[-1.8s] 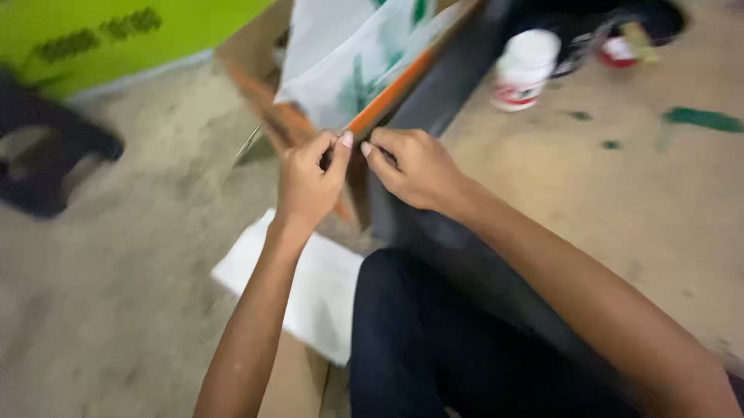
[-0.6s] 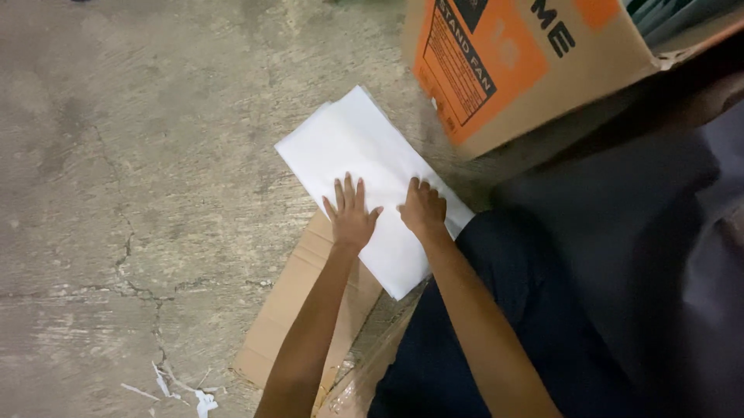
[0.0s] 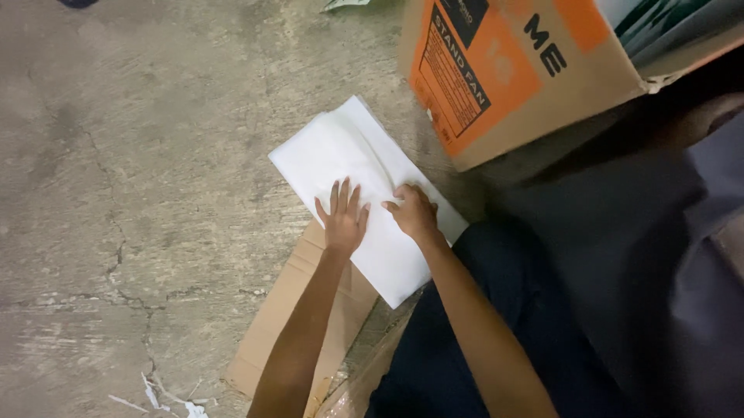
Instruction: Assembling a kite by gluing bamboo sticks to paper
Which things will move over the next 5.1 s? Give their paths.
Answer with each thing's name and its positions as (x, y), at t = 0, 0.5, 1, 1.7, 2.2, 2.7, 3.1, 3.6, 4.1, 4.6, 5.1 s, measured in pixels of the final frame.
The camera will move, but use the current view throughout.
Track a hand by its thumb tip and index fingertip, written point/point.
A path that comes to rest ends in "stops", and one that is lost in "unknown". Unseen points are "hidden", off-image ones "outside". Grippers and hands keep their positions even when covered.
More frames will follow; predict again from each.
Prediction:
white kite paper sheet: (367, 197) (363, 205) (373, 208) hidden outside outside outside outside outside outside outside
left hand: (367, 205)/(359, 187) (355, 178)/(370, 167) (310, 95)/(241, 41) unknown
right hand: (385, 203)/(395, 195) (369, 195)/(366, 190) (400, 171)/(394, 159) unknown

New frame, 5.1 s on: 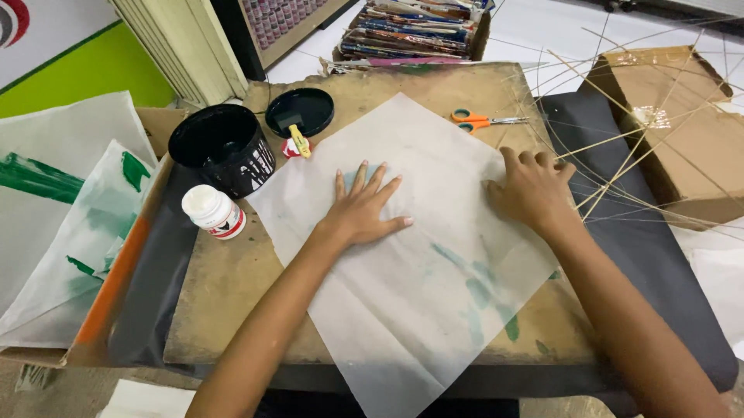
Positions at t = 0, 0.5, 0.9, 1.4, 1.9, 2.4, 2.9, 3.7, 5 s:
white kite paper sheet: (405, 246) (408, 244) (406, 242) (405, 248) (406, 238) (409, 213) (409, 213) (416, 244) (426, 228)
bunch of bamboo kite frames: (634, 139) (634, 139) (634, 139) (670, 136) (674, 130) (725, 135) outside (710, 140) (710, 140)
left hand: (410, 220)/(399, 180) (411, 222)/(400, 180) (418, 218)/(406, 176) (508, 223)/(498, 180) (555, 172)/(542, 146) (592, 151)/(581, 128) (638, 147)/(618, 127) (447, 214)/(423, 177) (470, 140)/(452, 115)
right hand: (492, 187)/(502, 152) (501, 184)/(507, 142) (511, 172)/(501, 140) (559, 176)/(548, 153) (576, 172)/(570, 158) (651, 152)/(635, 144) (676, 146)/(666, 132) (460, 236)/(456, 198) (472, 134)/(484, 121)

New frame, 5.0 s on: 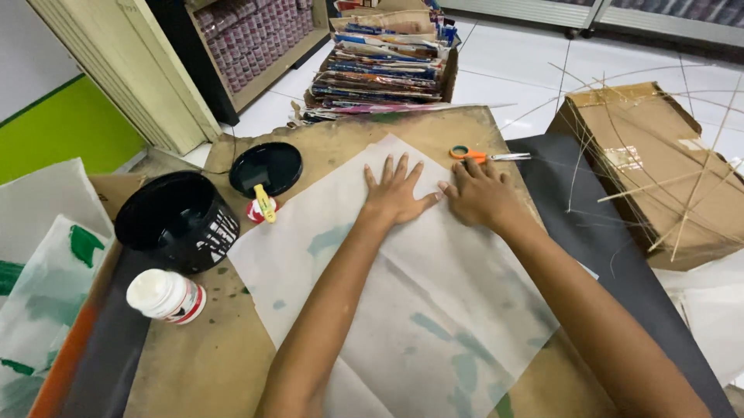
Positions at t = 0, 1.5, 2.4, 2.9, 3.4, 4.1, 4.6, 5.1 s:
white kite paper sheet: (401, 290) (402, 306) (402, 306) (404, 313) (410, 306) (410, 294) (406, 278) (406, 278)
orange-handled scissors: (480, 157) (467, 172) (603, 263) stops
left hand: (441, 193)/(421, 164) (424, 231)/(416, 203) (559, 288)/(544, 248) (460, 270)/(439, 234) (408, 266)/(381, 229) (413, 288)/(383, 237) (423, 256)/(412, 218) (584, 235)/(574, 197)
right hand: (443, 184)/(455, 167) (470, 191)/(479, 186) (628, 297)/(636, 289) (476, 302)/(468, 269) (420, 275)/(421, 236) (422, 264)/(428, 220) (453, 252)/(460, 204) (648, 220)/(652, 187)

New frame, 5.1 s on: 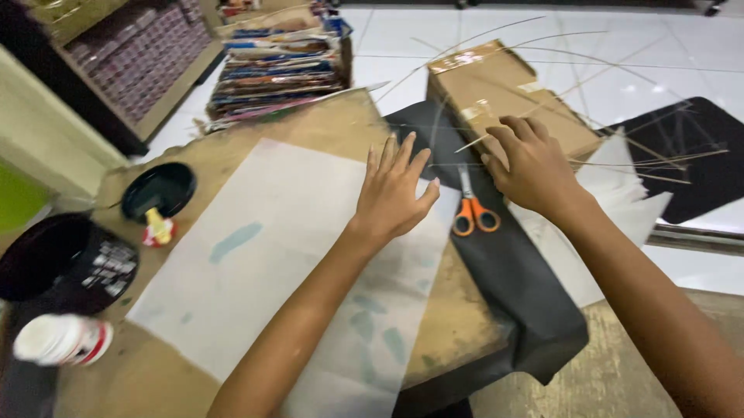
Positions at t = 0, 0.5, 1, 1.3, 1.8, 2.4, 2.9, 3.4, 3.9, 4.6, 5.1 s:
single bamboo kite frame: hidden (563, 111) (561, 95) (555, 103) (451, 128) (330, 250) (322, 256) (313, 260) (313, 263) (302, 268) (302, 260)
left hand: (435, 184)/(427, 154) (507, 149)/(497, 126) (516, 145)/(499, 113) (490, 142)/(468, 104) (344, 179)/(313, 143) (259, 254)/(247, 223) (257, 259)/(249, 231) (270, 259)/(258, 229) (273, 259)/(261, 228) (244, 258)/(235, 229) (109, 318)/(96, 299)
right hand: (491, 160)/(489, 131) (569, 132)/(568, 113) (571, 108)/(569, 102) (559, 101)/(554, 95) (467, 149)/(443, 127) (341, 268)/(325, 254) (324, 270)/(313, 259) (315, 276)/(305, 261) (311, 279)/(297, 258) (278, 270)/(269, 254) (124, 313)/(103, 295)

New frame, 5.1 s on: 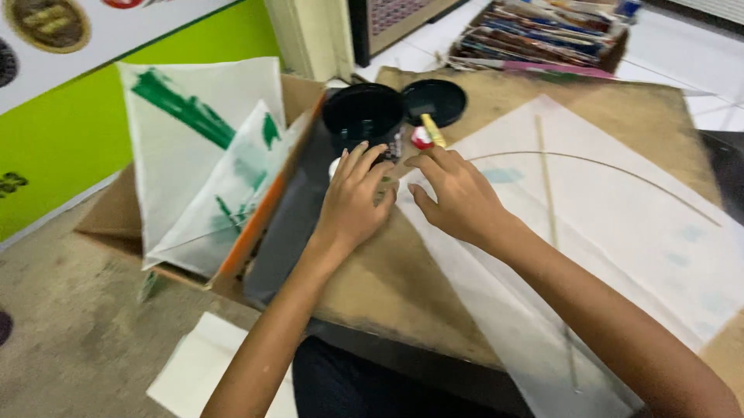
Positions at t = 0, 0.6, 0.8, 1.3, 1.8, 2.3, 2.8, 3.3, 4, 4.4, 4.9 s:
white glue jar with red label: (336, 170) (355, 182) (370, 181) (401, 194) (401, 198) (402, 199) (404, 194) (409, 192) stops
left hand: (392, 186)/(392, 166) (357, 195)/(340, 157) (377, 191)/(367, 160) (413, 213)/(405, 173) (408, 219)/(405, 179) (410, 218)/(409, 179) (404, 210)/(401, 172) (416, 214)/(409, 168) (409, 210)/(408, 173) (410, 213)/(414, 178) (413, 211)/(415, 178)
right hand: (414, 189)/(412, 166) (374, 196)/(362, 177) (388, 205)/(379, 188) (418, 225)/(403, 199) (419, 229)/(405, 209) (422, 230)/(411, 207) (437, 226)/(421, 202) (441, 233)/(425, 203) (436, 230)/(421, 203) (433, 238)/(425, 215) (434, 232)/(419, 208)

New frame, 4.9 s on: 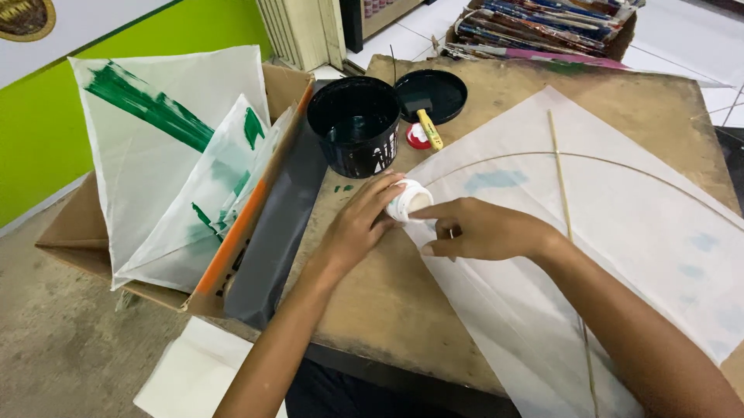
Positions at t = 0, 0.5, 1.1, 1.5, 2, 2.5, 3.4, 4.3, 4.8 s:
single bamboo kite frame: (570, 240) (570, 240) (570, 240) (570, 240) (570, 240) (570, 240) (552, 247) (565, 244) (553, 239)
white glue jar with red label: (407, 202) (404, 202) (401, 198) (396, 192) (378, 185) stops
left hand: (405, 223)/(408, 187) (405, 223)/(406, 185) (400, 218)/(399, 177) (401, 212)/(387, 170) (376, 186)/(355, 153) (512, 179)/(522, 166) (550, 191)/(549, 168) (528, 160)/(537, 156) (549, 151)/(550, 149)
right hand: (429, 248)/(412, 219) (429, 245)/(408, 211) (423, 235)/(406, 204) (437, 227)/(411, 205) (545, 230)/(513, 200) (616, 230)/(597, 188) (578, 209)/(557, 181) (569, 216)/(583, 160) (564, 229)/(569, 171)

